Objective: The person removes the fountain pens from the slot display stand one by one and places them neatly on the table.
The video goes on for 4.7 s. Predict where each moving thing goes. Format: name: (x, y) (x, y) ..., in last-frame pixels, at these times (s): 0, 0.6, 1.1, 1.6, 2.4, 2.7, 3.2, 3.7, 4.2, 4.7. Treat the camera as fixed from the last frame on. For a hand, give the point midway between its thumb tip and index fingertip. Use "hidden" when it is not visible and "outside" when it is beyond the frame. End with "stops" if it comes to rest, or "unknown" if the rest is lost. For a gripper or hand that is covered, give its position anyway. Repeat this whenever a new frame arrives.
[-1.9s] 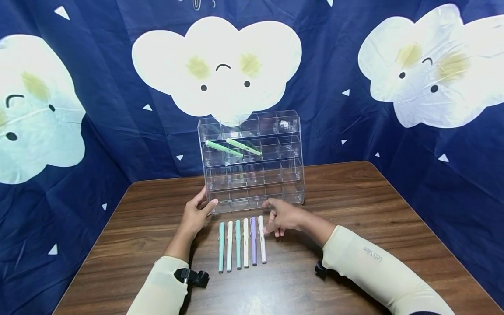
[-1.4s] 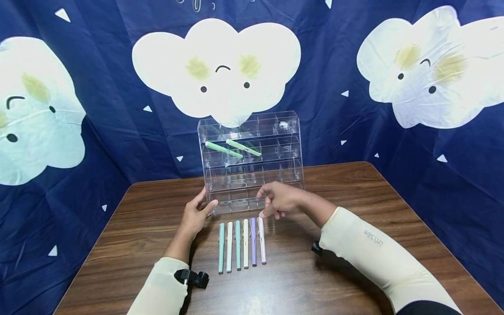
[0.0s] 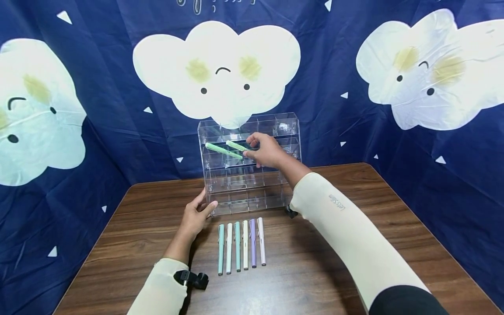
pale green fountain pen: (243, 149) (242, 149) (243, 149) (243, 146) (246, 131) (244, 129) (250, 143) (257, 155) (261, 172) (266, 190)
right hand: (238, 148) (234, 149) (232, 149) (232, 146) (232, 130) (231, 127) (237, 139) (245, 146) (247, 153) (253, 174)

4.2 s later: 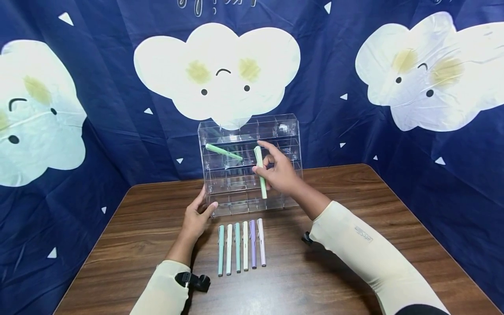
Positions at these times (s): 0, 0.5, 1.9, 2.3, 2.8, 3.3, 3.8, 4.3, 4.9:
pale green fountain pen: (261, 172) (266, 190) (276, 233) (274, 236) (272, 238) stops
right hand: (247, 154) (253, 175) (266, 219) (264, 222) (261, 225) (261, 228) (260, 228) (260, 226) (261, 222)

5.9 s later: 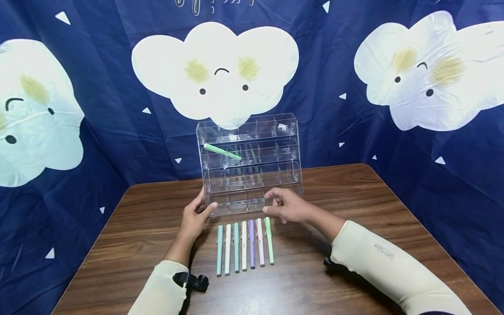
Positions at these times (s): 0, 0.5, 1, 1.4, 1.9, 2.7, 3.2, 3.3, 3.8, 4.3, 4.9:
bright green fountain pen: (222, 152) (222, 152) (222, 152) (222, 152) (222, 152) (223, 153) (224, 145) (224, 141) (228, 134) (235, 142) (255, 158)
right hand: (256, 205) (247, 183) (240, 157) (230, 145) (219, 149) (209, 151) (213, 144) (213, 140) (216, 122) (225, 123) (247, 139)

